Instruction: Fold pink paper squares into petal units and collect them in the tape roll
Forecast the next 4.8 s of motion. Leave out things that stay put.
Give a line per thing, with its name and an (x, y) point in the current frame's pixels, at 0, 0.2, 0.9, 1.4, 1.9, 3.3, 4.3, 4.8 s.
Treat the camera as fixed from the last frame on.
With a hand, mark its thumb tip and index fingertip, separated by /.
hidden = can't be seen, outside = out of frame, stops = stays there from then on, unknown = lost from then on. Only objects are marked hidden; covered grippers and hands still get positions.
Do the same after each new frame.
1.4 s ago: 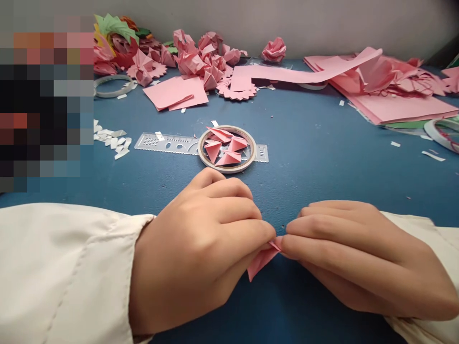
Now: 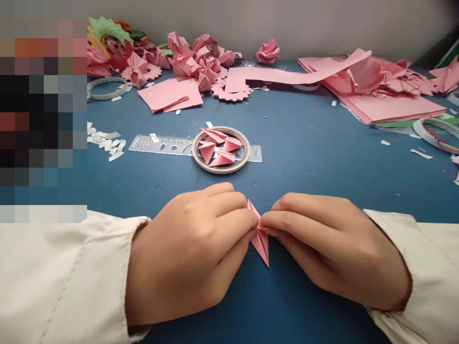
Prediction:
small folded pink paper petal: (259, 234) (259, 234) (259, 232) (258, 228) (259, 230) (256, 216) (257, 224) (257, 225)
left hand: (248, 217)/(248, 239) (243, 219)/(245, 241) (241, 229)/(243, 252) (238, 254)/(261, 250) (249, 269)/(248, 286) (251, 210)/(242, 221) (250, 203)/(254, 222) (248, 202)/(253, 223)
right hand: (275, 220)/(261, 231) (270, 221)/(261, 233) (267, 226)/(258, 236) (267, 227)/(267, 243) (271, 225)/(265, 236) (265, 219)/(264, 218) (269, 213)/(263, 222) (272, 213)/(262, 221)

